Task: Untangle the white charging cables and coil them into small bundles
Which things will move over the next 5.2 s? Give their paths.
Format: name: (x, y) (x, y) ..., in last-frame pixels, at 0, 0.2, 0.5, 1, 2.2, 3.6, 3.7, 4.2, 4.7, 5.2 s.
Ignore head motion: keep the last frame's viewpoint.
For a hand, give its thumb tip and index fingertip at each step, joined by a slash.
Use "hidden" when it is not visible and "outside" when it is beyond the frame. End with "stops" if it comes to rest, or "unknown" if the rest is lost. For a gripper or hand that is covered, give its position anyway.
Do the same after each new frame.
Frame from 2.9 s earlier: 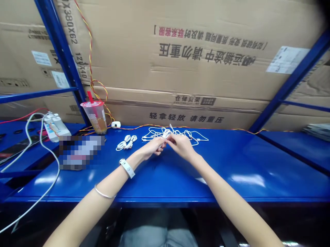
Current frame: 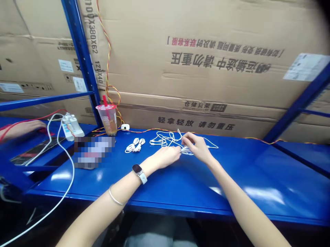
white charging cable: (186, 150) (180, 143) (182, 146) (179, 146) (183, 153) (182, 152) (183, 152) (173, 141) (146, 136) (145, 144)
right hand: (183, 139)/(182, 143) (180, 144)/(177, 140) (177, 145)/(177, 146) (176, 143)/(175, 143) (176, 146)/(173, 148) (174, 148)/(172, 146) (175, 147)/(173, 147) (177, 141)/(176, 143) (177, 143)/(176, 145) (181, 145)/(182, 145)

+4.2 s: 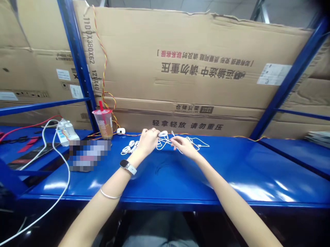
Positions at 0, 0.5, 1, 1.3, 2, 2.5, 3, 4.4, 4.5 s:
white charging cable: (161, 134) (140, 134) (139, 142) (139, 143) stops
white charging cable: (195, 143) (195, 143) (195, 143) (195, 143) (167, 141) (162, 137) (163, 129) (161, 138) (159, 137)
left hand: (159, 137)/(161, 136) (142, 138)/(142, 134) (139, 144)/(140, 140) (141, 145)/(139, 139) (148, 136)/(151, 137) (149, 128)/(147, 128) (147, 123)/(144, 127) (157, 129)/(157, 132) (157, 129)/(157, 132)
right hand: (170, 140)/(170, 143) (170, 143)/(170, 145) (175, 145)/(175, 145) (178, 149)/(179, 147) (183, 151)/(182, 152) (182, 150)/(181, 152) (181, 138)/(182, 141) (172, 146)/(173, 148) (170, 148)/(171, 150)

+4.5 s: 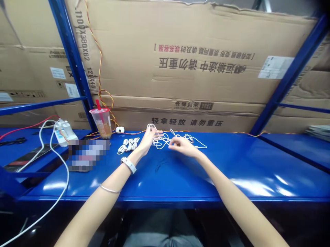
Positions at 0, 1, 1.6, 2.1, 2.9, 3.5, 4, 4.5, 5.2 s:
white charging cable: (158, 135) (163, 140) (159, 135) (149, 137) (159, 136) (159, 138) (148, 131) (151, 132) (164, 146)
left hand: (155, 127)/(156, 130) (169, 140)/(166, 143) (159, 128)/(160, 133) (148, 123)/(150, 129) (164, 129)/(162, 135) (162, 128)/(162, 130) (156, 122)/(152, 129) (160, 126)/(159, 130) (172, 149)/(172, 143)
right hand: (169, 146)/(170, 148) (168, 140)/(168, 141) (172, 136)/(168, 140) (171, 147)/(172, 149) (173, 138)/(171, 140) (165, 142)/(162, 148) (163, 151)/(161, 145) (171, 138)/(172, 140) (169, 141)/(169, 138)

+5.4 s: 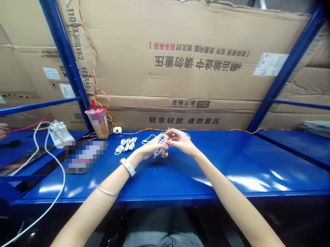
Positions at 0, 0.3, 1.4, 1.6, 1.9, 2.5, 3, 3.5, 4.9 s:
white charging cable: (161, 145) (161, 144) (163, 152) (163, 150) (163, 149) (163, 150) (164, 150) (163, 150) (168, 140)
left hand: (170, 148)/(169, 143) (167, 148)/(168, 141) (172, 152)/(170, 156) (170, 149)/(171, 153) (169, 145)/(174, 150) (172, 152)/(173, 151) (171, 154)/(172, 153) (172, 153)/(175, 151) (173, 146)/(174, 146)
right hand: (166, 142)/(165, 136) (166, 142)/(166, 138) (165, 145)/(166, 141) (169, 146)/(167, 142) (168, 145)/(165, 141) (169, 147)/(165, 143) (169, 148)/(168, 144) (167, 143)/(168, 145) (167, 136)/(167, 137)

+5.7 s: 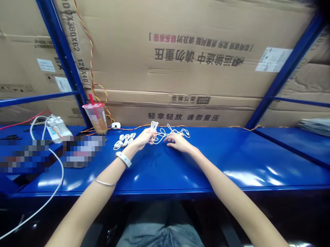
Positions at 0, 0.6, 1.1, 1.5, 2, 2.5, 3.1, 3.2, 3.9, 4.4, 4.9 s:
white charging cable: (153, 130) (154, 133) (163, 135) (162, 134) (170, 149) (171, 146) (176, 144) (177, 144) (163, 126) (166, 128) (167, 129)
left hand: (160, 132)/(156, 134) (160, 134)/(156, 136) (166, 136)/(163, 142) (165, 133)/(163, 141) (173, 151)/(166, 156) (170, 150)/(168, 153) (173, 148)/(174, 139) (173, 148)/(175, 140) (168, 128)/(160, 130) (168, 130)/(162, 131) (165, 133)/(164, 132)
right hand: (168, 144)/(165, 143) (167, 141)/(168, 144) (163, 138)/(163, 142) (167, 133)/(168, 133) (164, 141)/(166, 143) (164, 139)/(167, 140) (169, 138)/(170, 137) (170, 140)/(171, 139) (166, 133)/(167, 136) (169, 133)/(172, 138) (169, 133)/(170, 138)

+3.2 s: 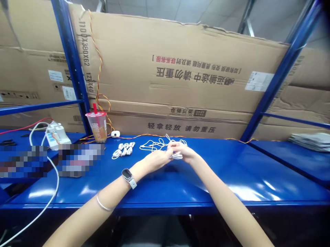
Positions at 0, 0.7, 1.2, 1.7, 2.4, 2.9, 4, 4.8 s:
white charging cable: (175, 155) (163, 137) (165, 139) (166, 140) (166, 143) (165, 148) (170, 150) (167, 142)
left hand: (172, 159)/(173, 151) (167, 139)/(159, 140) (167, 141)/(161, 142) (164, 144)/(163, 143) (164, 146)/(163, 147) (167, 149)/(163, 151) (167, 151)/(169, 148) (163, 143)/(164, 142)
right hand: (169, 151)/(169, 150) (165, 144)/(166, 147) (167, 144)/(170, 149) (167, 144)/(169, 149) (166, 144)/(167, 144) (163, 148)/(165, 148) (167, 148)/(168, 145) (168, 140)/(168, 140)

